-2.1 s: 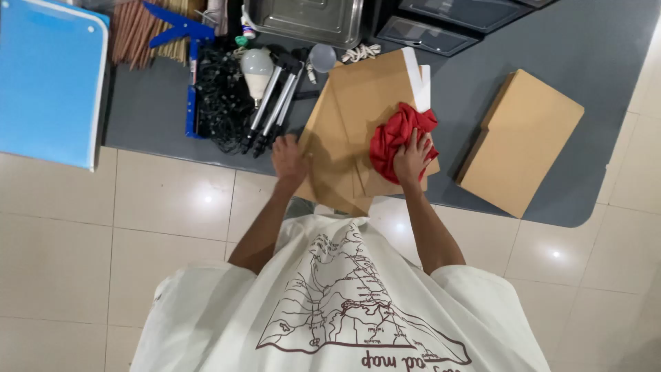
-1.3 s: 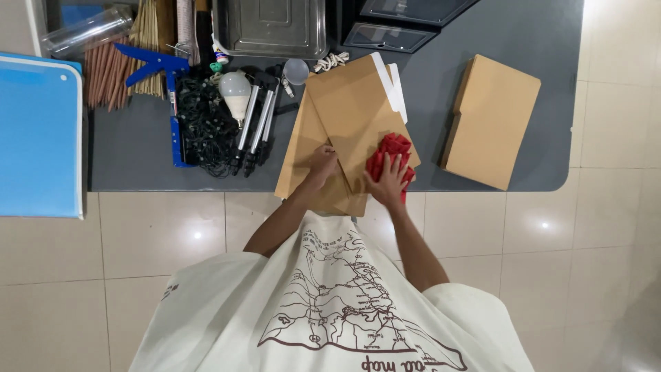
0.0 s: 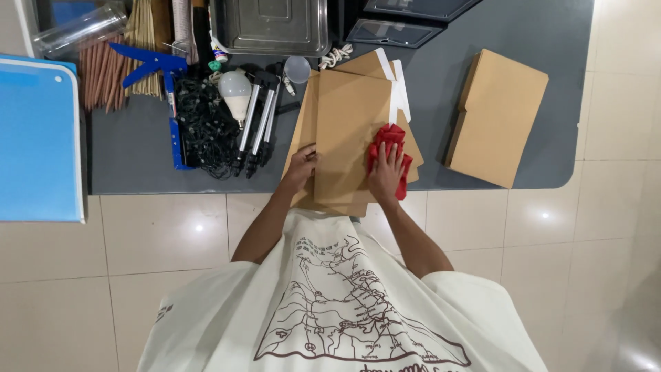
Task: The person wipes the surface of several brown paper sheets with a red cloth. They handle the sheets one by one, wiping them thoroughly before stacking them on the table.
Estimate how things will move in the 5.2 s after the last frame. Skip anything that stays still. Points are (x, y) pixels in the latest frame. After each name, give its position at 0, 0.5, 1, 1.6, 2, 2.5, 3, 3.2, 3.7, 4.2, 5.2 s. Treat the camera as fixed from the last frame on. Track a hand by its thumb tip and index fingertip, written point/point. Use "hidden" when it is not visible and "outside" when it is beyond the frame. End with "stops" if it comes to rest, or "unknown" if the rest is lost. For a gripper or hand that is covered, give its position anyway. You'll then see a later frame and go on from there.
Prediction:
red cloth: (389, 158) (381, 182) (347, 201) (338, 181) (394, 172) (376, 190) (356, 179) (371, 197) (364, 160) (402, 169) (384, 196)
brown paper folder with white tab: (353, 137) (355, 153) (355, 153) (355, 155) (359, 154) (358, 151) (361, 150) (362, 149) (361, 147) (358, 150) (365, 162)
left hand: (320, 155)/(324, 145) (324, 169)/(328, 159) (322, 170)/(323, 160) (322, 170)/(325, 155) (325, 167)/(328, 157) (326, 168)/(328, 156) (326, 169)/(328, 158) (329, 169)/(330, 157) (328, 167)/(331, 155) (325, 169)/(326, 157) (324, 173)/(324, 164)
right hand: (374, 161)/(381, 142) (371, 192)/(370, 168) (336, 217)/(335, 194) (324, 194)/(328, 169) (378, 174)/(388, 155) (359, 201)/(365, 186) (335, 187)/(343, 164) (353, 210)/(355, 185) (346, 171)/(350, 145) (386, 177)/(390, 151) (372, 220)/(365, 190)

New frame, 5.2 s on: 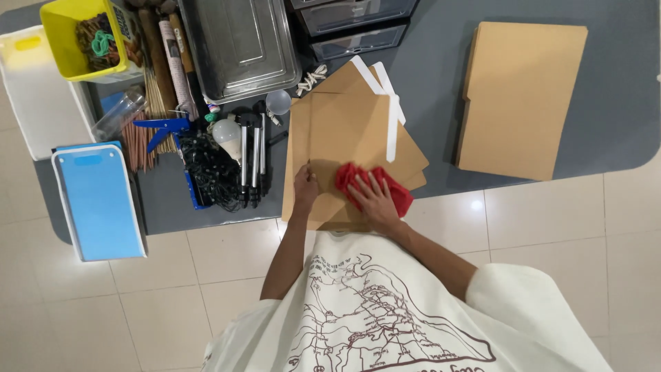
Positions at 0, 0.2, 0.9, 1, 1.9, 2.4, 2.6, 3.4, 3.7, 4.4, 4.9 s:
red cloth: (373, 189) (392, 164) (402, 138) (410, 118) (330, 112) (391, 120) (375, 108) (373, 126) (348, 184) (344, 177) (382, 177)
right hand: (364, 215)/(350, 186) (376, 179)/(368, 157) (386, 156)/(378, 132) (387, 131)/(385, 104) (315, 133)/(306, 110) (372, 137)/(366, 112) (353, 122)/(355, 96) (352, 141)/(351, 116) (341, 205)/(326, 183) (330, 198)/(321, 173) (364, 189)/(360, 163)

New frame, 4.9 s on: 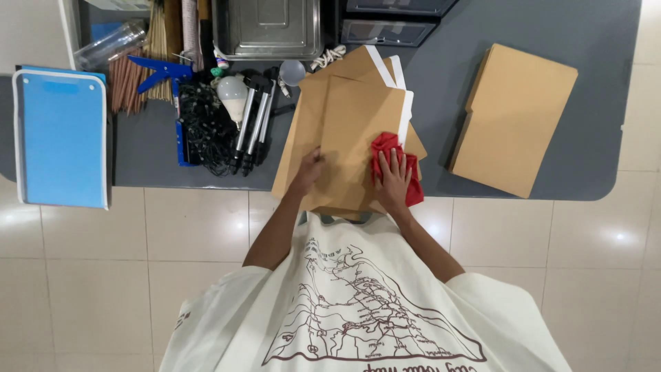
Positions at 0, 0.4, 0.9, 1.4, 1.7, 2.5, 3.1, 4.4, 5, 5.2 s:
red cloth: (396, 168) (369, 161) (438, 160) (428, 161) (395, 155) (339, 144) (379, 141) (383, 146) (389, 156) (368, 139)
brown paper folder with white tab: (362, 146) (371, 126) (397, 134) (349, 130) (355, 137) stops
left hand: (326, 157)/(329, 153) (354, 154)/(363, 143) (346, 141)/(337, 130) (325, 156)/(330, 147) (324, 150)/(329, 147) (315, 143)/(328, 146) (326, 150)/(330, 156) (323, 148)/(329, 158) (322, 150)/(329, 154) (312, 147)/(324, 144)
right hand: (374, 178)/(377, 151) (372, 141)/(366, 133) (416, 148)/(419, 139) (441, 156)/(452, 140) (399, 157)/(406, 126) (318, 148)/(326, 129) (360, 138)/(373, 120) (365, 143)/(377, 124) (371, 157)/(380, 138) (348, 140)/(360, 121)

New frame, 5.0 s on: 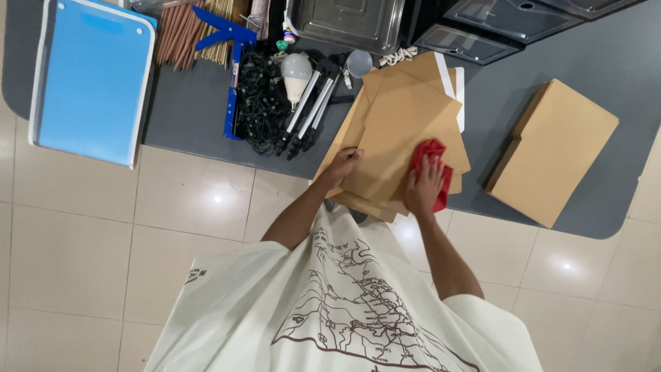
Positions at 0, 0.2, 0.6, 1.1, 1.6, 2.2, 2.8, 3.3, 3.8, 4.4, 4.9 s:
red cloth: (431, 174) (414, 152) (381, 189) (412, 156) (434, 180) (393, 184) (445, 151) (470, 152) (423, 173) (450, 114) (434, 167)
brown paper folder with white tab: (400, 143) (399, 143) (397, 141) (403, 146) (408, 144) (409, 153) (424, 164) (431, 168) (429, 168) (422, 168) (421, 169)
left hand: (362, 151)/(366, 157) (352, 147)/(362, 145) (353, 150)/(357, 149) (359, 152)/(361, 153) (359, 152)/(363, 154) (362, 167)/(367, 159) (380, 173)/(376, 168) (384, 181)/(382, 174) (384, 181)/(380, 174) (380, 179)/(378, 174) (380, 183)/(381, 179)
right hand: (412, 171)/(426, 153) (394, 149)/(410, 133) (363, 201)/(366, 178) (390, 155)/(406, 135) (414, 180)/(427, 161) (377, 193)/(383, 166) (425, 153)/(439, 130) (449, 154)/(460, 132) (410, 187)/(412, 162) (425, 114)/(437, 92) (412, 173)/(418, 152)

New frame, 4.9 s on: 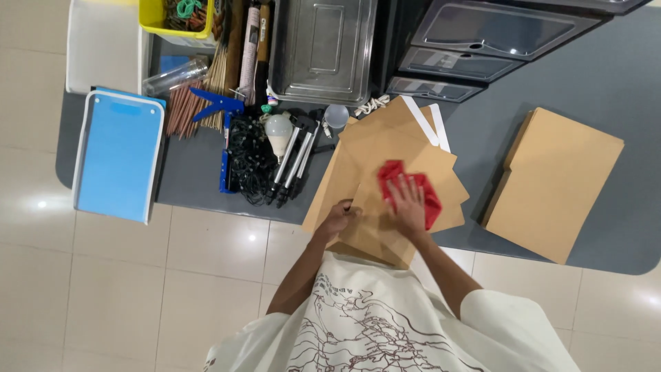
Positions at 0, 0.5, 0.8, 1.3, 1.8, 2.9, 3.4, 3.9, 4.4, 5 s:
red cloth: (409, 193) (383, 171) (385, 220) (416, 225) (400, 260) (388, 219) (389, 219) (390, 220) (406, 216) (403, 215)
brown paper folder with white tab: (393, 196) (400, 200) (398, 202) (369, 175) (375, 175) (524, 180) (523, 178) (529, 185) stops
brown paper folder with white tab: (396, 117) (396, 117) (396, 117) (396, 117) (396, 117) (396, 117) (396, 117) (396, 117) (390, 164) (383, 163)
left hand: (359, 213)/(362, 209) (362, 218)/(364, 214) (361, 216)/(363, 216) (332, 194)/(330, 197) (337, 200)/(336, 201) (382, 233)/(378, 198) (383, 232)/(379, 198) (383, 231)/(378, 200) (362, 198)/(357, 194) (363, 188)/(355, 191)
right hand: (387, 201)/(389, 180) (361, 176)/(365, 155) (366, 224)/(372, 205) (394, 213)/(411, 200) (426, 212)/(413, 204) (555, 222)/(562, 216) (549, 218)/(556, 215) (480, 210)/(501, 201) (405, 232)/(415, 212) (412, 227)/(419, 210)

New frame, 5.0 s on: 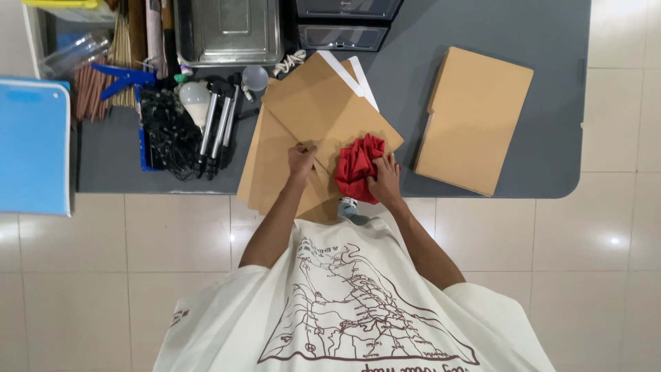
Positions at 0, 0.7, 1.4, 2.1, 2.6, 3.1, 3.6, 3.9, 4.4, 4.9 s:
red cloth: (360, 168) (362, 172) (345, 170) (371, 134) (382, 126) (362, 179) (344, 128) (338, 160) (333, 121) (329, 119)
brown paper folder with white tab: (335, 121) (301, 139) (295, 157) (299, 154) (306, 154) (319, 159) (328, 158) (310, 160) (275, 152) (279, 154)
left hand: (317, 147)/(310, 152) (297, 149)/(292, 151) (286, 162)/(284, 154) (304, 167)/(304, 158) (310, 169)/(311, 162) (314, 175)/(313, 168) (318, 176)/(318, 170) (311, 181)/(313, 168) (302, 171)/(304, 162) (312, 172)/(313, 165)
right hand: (370, 178)/(374, 160) (373, 171)/(376, 161) (351, 168)/(346, 146) (342, 143)/(347, 120) (353, 132)/(360, 109) (345, 201)/(340, 176) (319, 145)/(328, 117) (326, 182)/(322, 157) (329, 138)/(318, 113) (315, 125)/(317, 104)

